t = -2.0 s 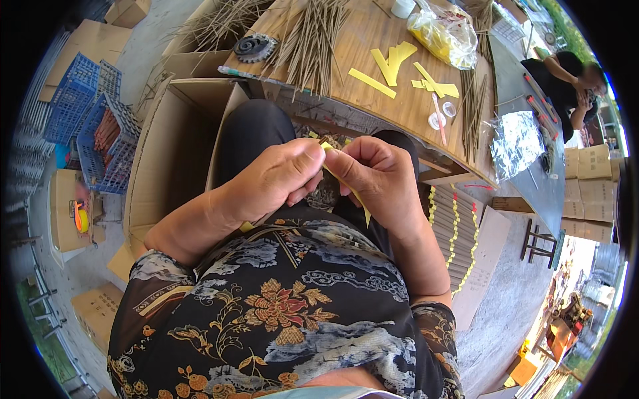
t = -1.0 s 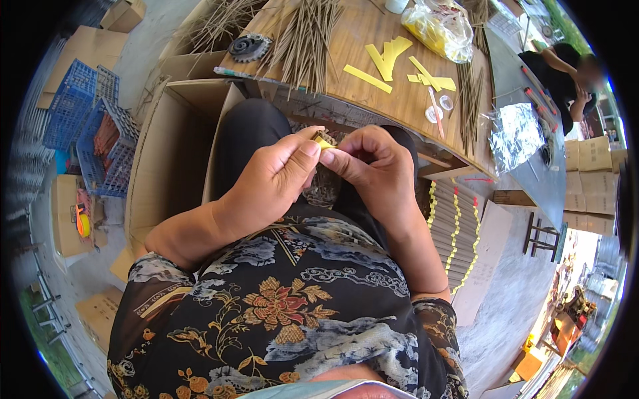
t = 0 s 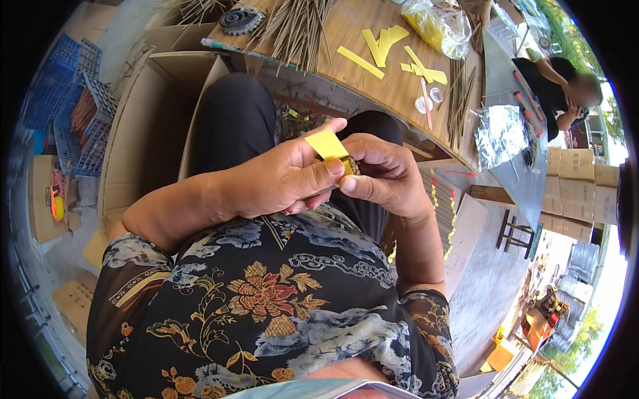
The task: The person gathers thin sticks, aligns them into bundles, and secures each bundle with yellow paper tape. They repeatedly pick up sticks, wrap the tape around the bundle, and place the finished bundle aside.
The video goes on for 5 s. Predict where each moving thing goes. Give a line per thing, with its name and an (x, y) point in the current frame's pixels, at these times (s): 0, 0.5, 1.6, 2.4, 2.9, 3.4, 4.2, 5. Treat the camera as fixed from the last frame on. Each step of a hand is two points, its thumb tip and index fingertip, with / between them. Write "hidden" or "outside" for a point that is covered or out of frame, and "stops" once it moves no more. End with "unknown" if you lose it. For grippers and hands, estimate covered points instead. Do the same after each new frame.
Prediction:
bundle of thin brown sticks: (321, 188) (304, 199) (298, 187) (303, 148) (307, 172) (305, 191) (365, 209) (392, 114)
yellow paper strip: (329, 149) (343, 162) (345, 183) (334, 147) (327, 154) (332, 173) (355, 213) (416, 81)
left hand: (345, 163)/(339, 132) (346, 172)/(365, 149) (341, 141)/(361, 163) (325, 131)/(326, 112) (321, 139)/(327, 140) (324, 151)/(340, 166) (365, 221)/(362, 205) (425, 61)/(408, 82)
right hand: (343, 184)/(335, 164) (350, 192)/(341, 167) (349, 178)/(342, 167) (331, 174)/(347, 146) (329, 167)/(335, 162) (325, 194)/(345, 176) (346, 241)/(362, 186) (426, 108)/(432, 120)

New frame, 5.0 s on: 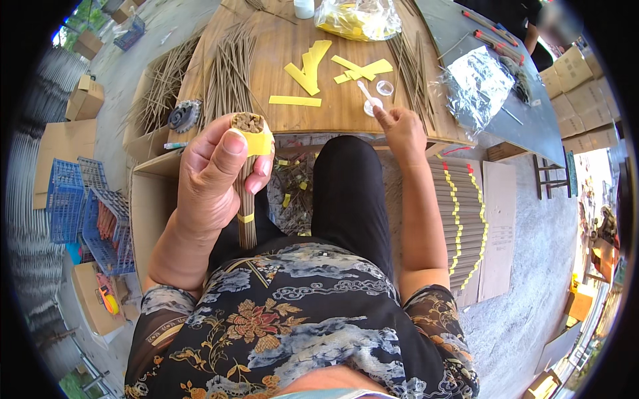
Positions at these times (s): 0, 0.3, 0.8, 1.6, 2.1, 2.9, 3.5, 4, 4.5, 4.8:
bundle of thin brown sticks: (246, 192) (265, 172) (273, 164) (273, 156) (273, 153) (268, 152) (241, 177) (226, 194) stops
yellow paper strip: (257, 143) (281, 126) (295, 123) (292, 115) (290, 108) (276, 102) (241, 112) (212, 127) (209, 133) (202, 128)
flat wooden glue spatula: (370, 99) (377, 87) (382, 111) (384, 109) (382, 108) (391, 104) (299, 113) (256, 140) (243, 130) (240, 137)
left hand: (231, 133)/(267, 138) (261, 117)/(288, 122) (277, 113)/(299, 121) (273, 108)/(297, 106) (273, 102)/(297, 99) (254, 94)/(282, 101) (212, 110)/(250, 112) (194, 125)/(229, 120) (189, 128)/(225, 114) (185, 130)/(209, 113)
right hand: (374, 111)/(390, 116) (388, 110)/(385, 114) (394, 117)/(394, 115) (394, 112)/(394, 111) (397, 113)/(398, 114) (414, 110)/(410, 113) (354, 117)/(343, 122) (318, 131)/(306, 136) (311, 127)/(295, 128) (308, 134)/(293, 132)

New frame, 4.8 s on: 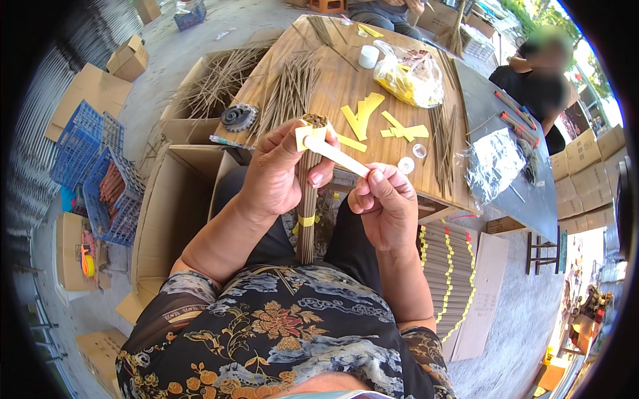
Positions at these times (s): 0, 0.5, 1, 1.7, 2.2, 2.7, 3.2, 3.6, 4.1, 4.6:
bundle of thin brown sticks: (309, 197) (304, 196) (321, 189) (330, 198) (331, 219) (320, 231) (315, 231) (303, 198) (297, 186) (378, 165)
yellow paper strip: (310, 137) (307, 132) (321, 129) (357, 155) (351, 178) (337, 197) (331, 193) (306, 136) (277, 128) (482, 120)
flat wooden glue spatula: (338, 157) (334, 156) (418, 153) (412, 159) (408, 163) stops
left hand: (293, 131)/(322, 128) (285, 123)/(323, 131) (300, 115)/(331, 129) (352, 149)/(360, 148) (338, 171)/(366, 174) (321, 180)/(362, 190) (311, 177)/(354, 184) (281, 124)/(327, 134) (299, 123)/(309, 125) (247, 106)/(257, 82)
right hand: (382, 173)/(371, 168) (379, 172)/(368, 170) (422, 174)/(426, 169) (393, 167)/(398, 141) (344, 188)/(341, 153) (346, 201)/(336, 166) (345, 189)/(330, 160) (295, 222)/(284, 193) (283, 197)/(297, 192) (405, 139)/(388, 139)

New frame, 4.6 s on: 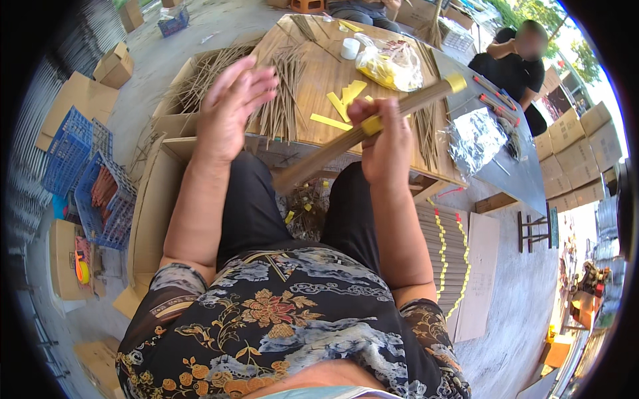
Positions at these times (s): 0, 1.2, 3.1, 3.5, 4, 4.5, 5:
bundle of thin brown sticks: (367, 130) (289, 151) (301, 98) (271, 197) (268, 247) (278, 237) (289, 218)
yellow paper strip: (455, 83) (336, 251) hidden (209, 254) (204, 295) hidden hidden
left hand: (251, 78)/(256, 63) (267, 54)/(272, 64) (335, 98)/(321, 68) (339, 176)/(337, 163) (333, 234)/(323, 228) (314, 189)/(322, 215) (315, 181)/(320, 208)
right hand: (389, 104)/(374, 107) (273, 170)/(288, 180) (286, 150)/(288, 113) (299, 169)/(320, 128) (316, 206)/(321, 192) (319, 203)/(324, 190) (318, 208)/(321, 184)

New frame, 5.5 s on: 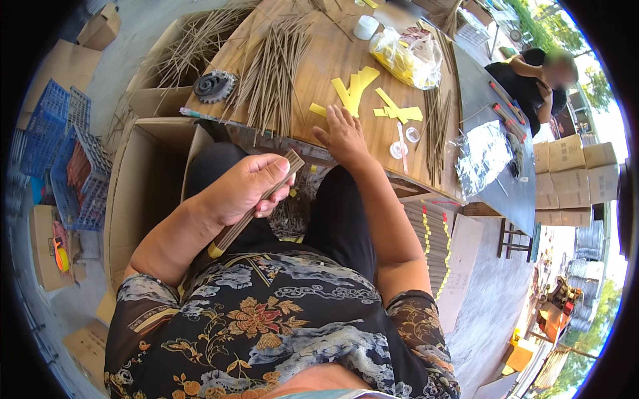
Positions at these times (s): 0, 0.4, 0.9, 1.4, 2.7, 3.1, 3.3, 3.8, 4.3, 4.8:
bundle of thin brown sticks: (250, 210) (236, 215) (235, 235) (231, 262) (266, 231) (282, 252) (285, 246) (287, 263) stops
yellow paper strip: (321, 111) (328, 134) (324, 142) (347, 181) (314, 273) (305, 257) (309, 244) stops
left hand: (287, 160)/(290, 184) (273, 155)/(279, 179) (276, 173)/(278, 195) (276, 201)/(277, 221) (279, 225)/(282, 237) (297, 237)/(303, 244) (302, 241)/(313, 241) (292, 242)/(312, 245) (297, 239)/(312, 252) (296, 240)/(315, 251)
right hand: (317, 130)/(331, 108) (332, 153)/(333, 140) (332, 147)/(334, 148) (344, 159)/(336, 158) (305, 251)/(296, 238) (310, 256)/(306, 259) (308, 247)/(312, 256) (307, 248)/(314, 263) (309, 249)/(315, 262) (309, 246)/(318, 248)

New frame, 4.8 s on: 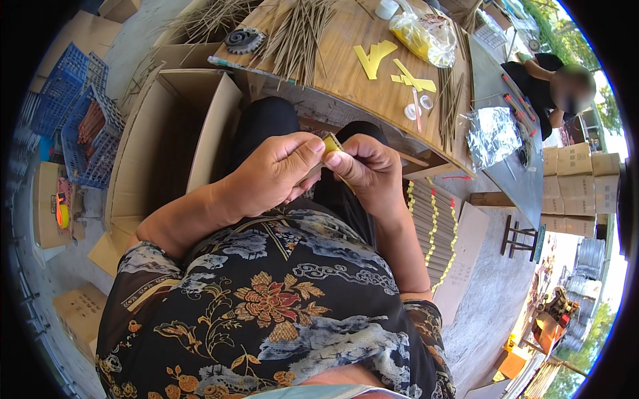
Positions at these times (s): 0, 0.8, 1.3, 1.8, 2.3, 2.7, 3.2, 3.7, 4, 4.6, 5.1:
bundle of thin brown sticks: (308, 173) (328, 164) (318, 185) (325, 176) (322, 183) (330, 149) (332, 174) (326, 208) (321, 212) (314, 209) (312, 196)
yellow paper strip: (333, 150) (317, 138) (326, 147) (342, 161) (355, 188) (341, 150) (333, 148) (342, 167) (345, 174) (345, 211) (348, 191)
left hand: (318, 142)/(334, 165) (328, 160)/(336, 125) (330, 162)/(328, 122) (333, 159)/(335, 123) (332, 159)/(338, 128) (329, 152)/(323, 108) (337, 161)/(330, 114) (347, 184)/(351, 146) (349, 186)/(367, 154) (343, 177)/(367, 183) (342, 166)/(355, 152)
right hand: (330, 154)/(337, 165) (337, 167)/(328, 156) (338, 178)/(337, 145) (335, 179)/(354, 174) (337, 182)/(356, 180) (338, 163)/(347, 164) (347, 174)/(337, 155) (351, 199)/(348, 180) (353, 202)/(349, 188) (353, 214)/(347, 202) (432, 186)/(385, 142)

